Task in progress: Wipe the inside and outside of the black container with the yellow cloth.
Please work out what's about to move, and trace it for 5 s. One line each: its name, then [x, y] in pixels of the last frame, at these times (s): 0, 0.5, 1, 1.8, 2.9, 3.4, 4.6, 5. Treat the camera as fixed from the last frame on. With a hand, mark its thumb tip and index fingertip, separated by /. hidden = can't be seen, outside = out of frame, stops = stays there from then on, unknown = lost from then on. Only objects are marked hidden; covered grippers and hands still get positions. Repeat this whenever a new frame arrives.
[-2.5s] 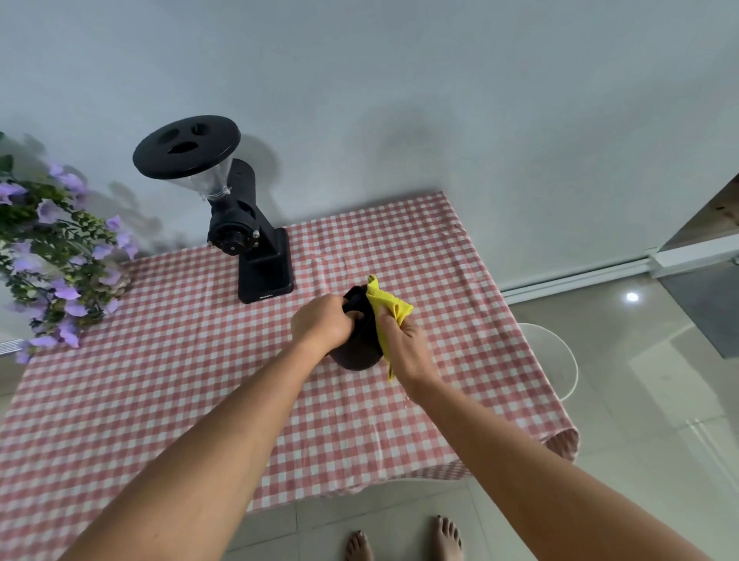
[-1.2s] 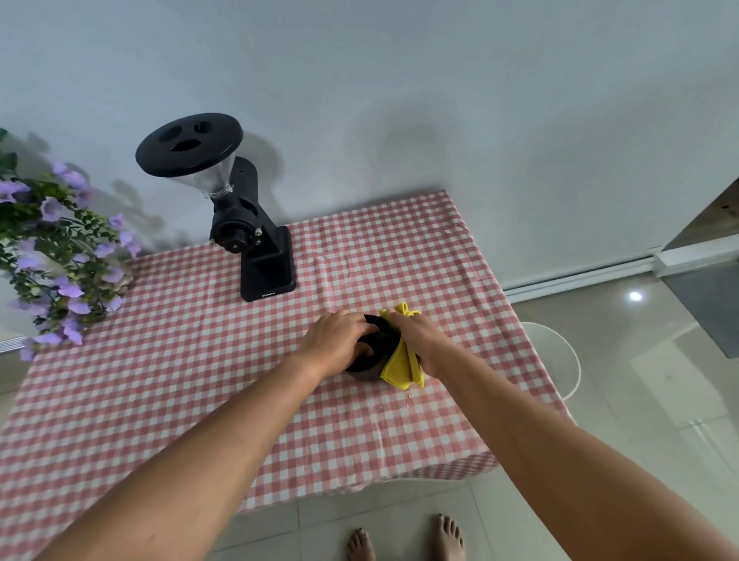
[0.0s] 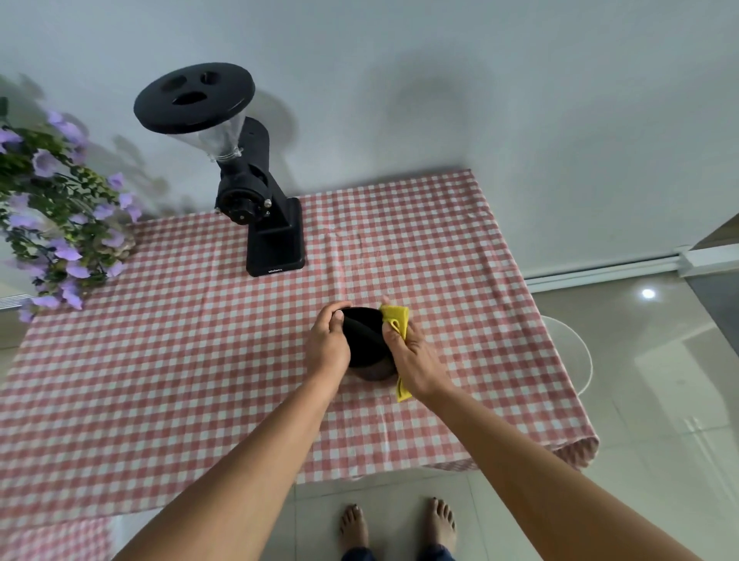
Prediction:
black container with crossbar: [367, 342] [367, 342] [366, 330] [366, 314] [358, 305] [363, 316] [352, 286] [362, 291]
yellow cloth: [398, 341] [397, 352] [396, 367] [402, 317] [389, 313] [398, 318] [389, 293] [394, 266]
left hand: [334, 309]/[352, 302] [328, 303]/[348, 299] [324, 288]/[344, 282] [320, 275]/[341, 269] [319, 264]/[340, 260] [337, 268]/[359, 265] [327, 269]/[345, 273] [332, 260]/[351, 269]
right hand: [386, 319]/[379, 297] [389, 327]/[375, 324] [398, 302]/[389, 285] [400, 297]/[388, 285] [398, 290]/[387, 268] [397, 291]/[374, 292] [393, 273]/[391, 255] [396, 263]/[386, 256]

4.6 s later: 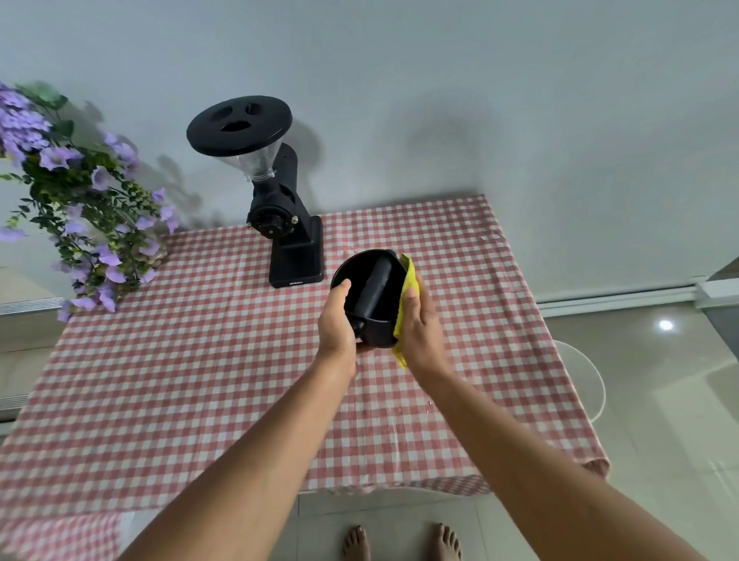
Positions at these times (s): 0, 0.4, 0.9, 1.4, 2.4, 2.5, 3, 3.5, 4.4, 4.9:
black container with crossbar: [371, 298] [380, 303] [377, 329] [373, 354] [365, 353] [367, 354] [368, 354] [369, 354] [371, 355] [365, 337]
yellow cloth: [405, 307] [411, 281] [386, 296] [390, 329] [388, 333] [388, 332] [391, 332] [394, 333] [407, 362] [392, 352]
left hand: [349, 281]/[365, 286] [354, 273]/[371, 283] [352, 286]/[372, 300] [349, 317]/[367, 327] [346, 375]/[342, 367] [347, 375]/[342, 367] [349, 372]/[346, 366] [348, 373]/[345, 366] [348, 332]/[347, 330] [349, 348]/[338, 329]
right hand: [410, 287]/[409, 271] [413, 278]/[404, 272] [392, 306]/[385, 287] [383, 347]/[377, 327] [359, 372]/[351, 348] [373, 370]/[358, 345] [363, 372]/[355, 353] [357, 368]/[349, 346] [425, 328]/[426, 348] [401, 321]/[404, 340]

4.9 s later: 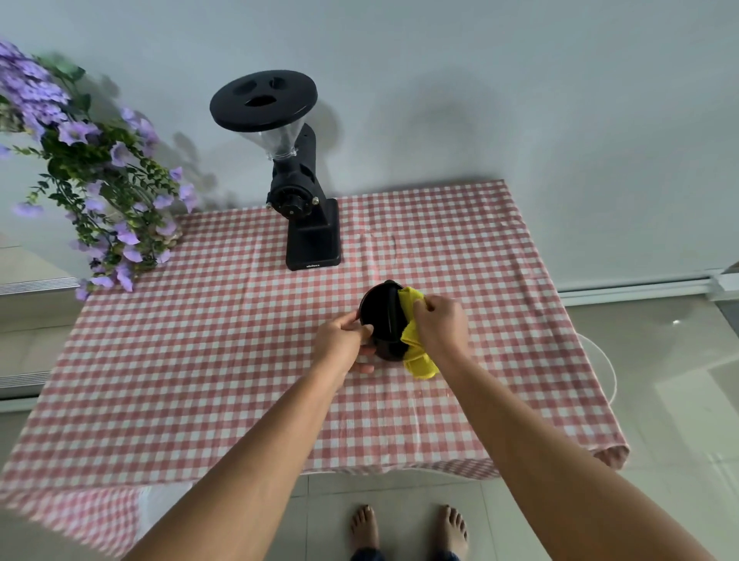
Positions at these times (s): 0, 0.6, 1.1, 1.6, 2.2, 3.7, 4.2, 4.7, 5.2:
black container with crossbar: [387, 320] [389, 323] [392, 330] [396, 332] [396, 326] [395, 328] [405, 334] [413, 312] [404, 323]
yellow cloth: [415, 335] [414, 336] [437, 351] [408, 307] [422, 335] [432, 331] [421, 310] [423, 363] [466, 316]
left hand: [370, 330]/[357, 312] [368, 326]/[365, 309] [358, 329]/[364, 317] [361, 317]/[368, 306] [362, 327]/[359, 304] [367, 305]/[371, 299] [389, 334]/[381, 333] [403, 323]/[395, 325] [381, 307]/[361, 297]
right hand: [424, 305]/[427, 323] [417, 302]/[415, 319] [431, 321]/[439, 326] [438, 331]/[412, 314] [433, 350]/[416, 341] [445, 310]/[435, 312] [442, 324]/[420, 315] [430, 327]/[417, 326] [485, 289]/[472, 292]

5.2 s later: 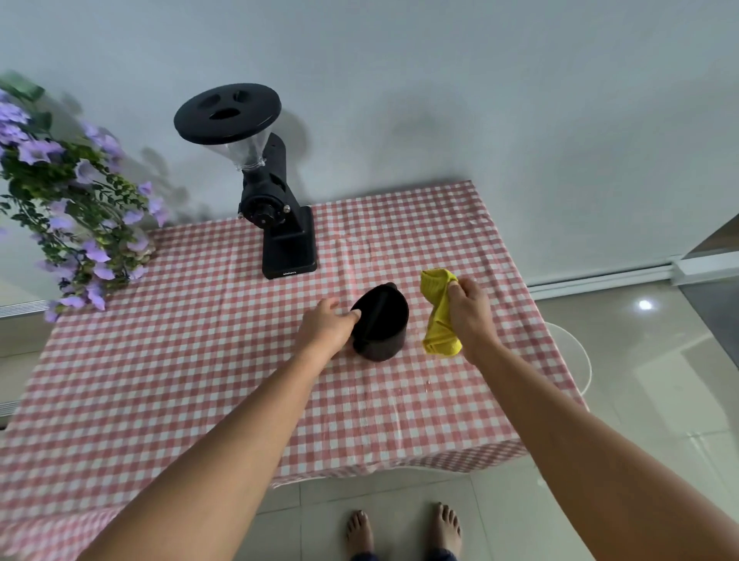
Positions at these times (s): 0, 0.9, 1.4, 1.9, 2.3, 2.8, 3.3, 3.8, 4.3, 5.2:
black container with crossbar: [380, 323] [387, 303] [375, 283] [377, 279] [402, 282] [386, 282] [405, 317] [410, 331] [428, 321] [450, 310]
yellow cloth: [439, 312] [411, 306] [406, 287] [415, 282] [428, 277] [421, 287] [443, 343] [449, 348] [470, 323] [503, 336]
left hand: [357, 309]/[338, 300] [380, 293]/[372, 292] [384, 280]/[377, 280] [390, 276]/[387, 286] [399, 270]/[388, 261] [398, 275]/[385, 291] [374, 293]/[365, 312] [385, 325]/[380, 319] [404, 312]/[395, 310] [423, 298]/[414, 292]
right hand: [454, 285]/[442, 288] [416, 281]/[404, 269] [410, 281]/[415, 255] [408, 276]/[405, 247] [422, 236]/[398, 250] [402, 265]/[414, 260] [426, 295]/[420, 288] [432, 292]/[427, 306] [449, 299]/[450, 303] [495, 299]/[504, 308]

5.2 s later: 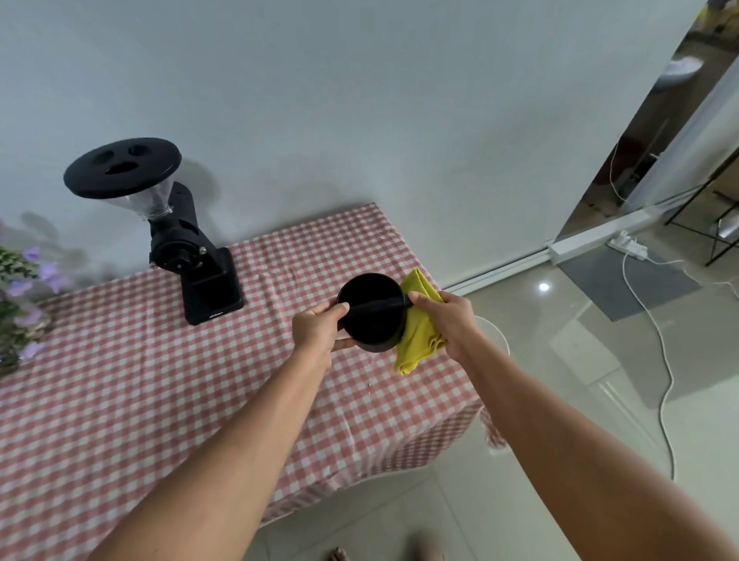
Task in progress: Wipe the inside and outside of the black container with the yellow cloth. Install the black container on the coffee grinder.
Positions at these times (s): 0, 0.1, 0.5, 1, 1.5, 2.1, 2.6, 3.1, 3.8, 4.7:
black container with crossbar: [373, 312] [373, 314] [383, 332] [367, 348] [373, 348] [379, 343] [383, 340] [381, 340] [378, 344] [324, 346]
yellow cloth: [419, 324] [423, 326] [441, 342] [435, 374] [446, 372] [449, 373] [455, 373] [452, 373] [453, 367] [453, 367]
left hand: [348, 307]/[340, 304] [348, 310]/[340, 308] [357, 333]/[352, 333] [343, 347]/[334, 349] [350, 348]/[341, 350] [357, 342]/[345, 343] [361, 339]/[348, 340] [359, 339]/[345, 340] [356, 341]/[340, 342] [292, 347]/[288, 348]
right hand: [406, 294]/[416, 300] [415, 299]/[423, 304] [446, 316]/[439, 323] [447, 352]/[446, 339] [465, 348]/[462, 339] [465, 366]/[483, 362] [479, 361]/[480, 358] [471, 340]/[466, 330] [445, 320]/[444, 328] [345, 315]/[344, 319]

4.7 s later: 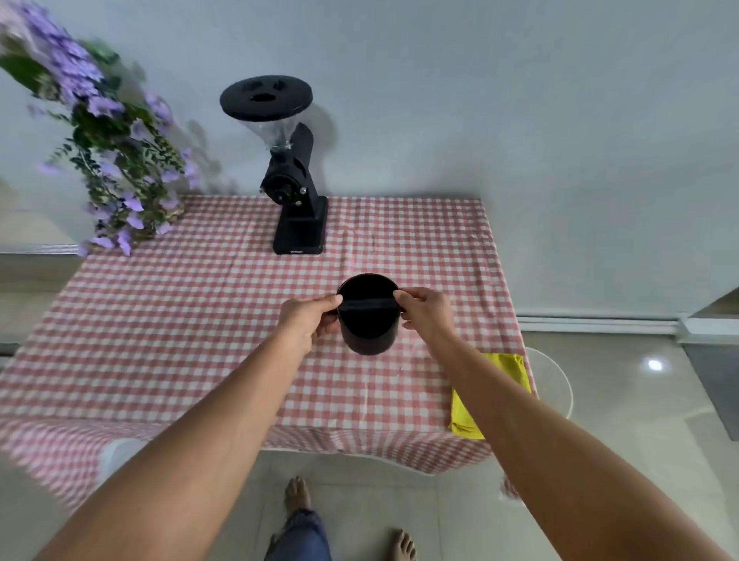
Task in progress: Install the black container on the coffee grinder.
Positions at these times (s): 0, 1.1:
black container with crossbar: [369, 312] [281, 257]
left hand: [342, 301]/[338, 301] [259, 248]/[257, 247]
right hand: [400, 291]/[397, 295] [305, 242]/[310, 242]

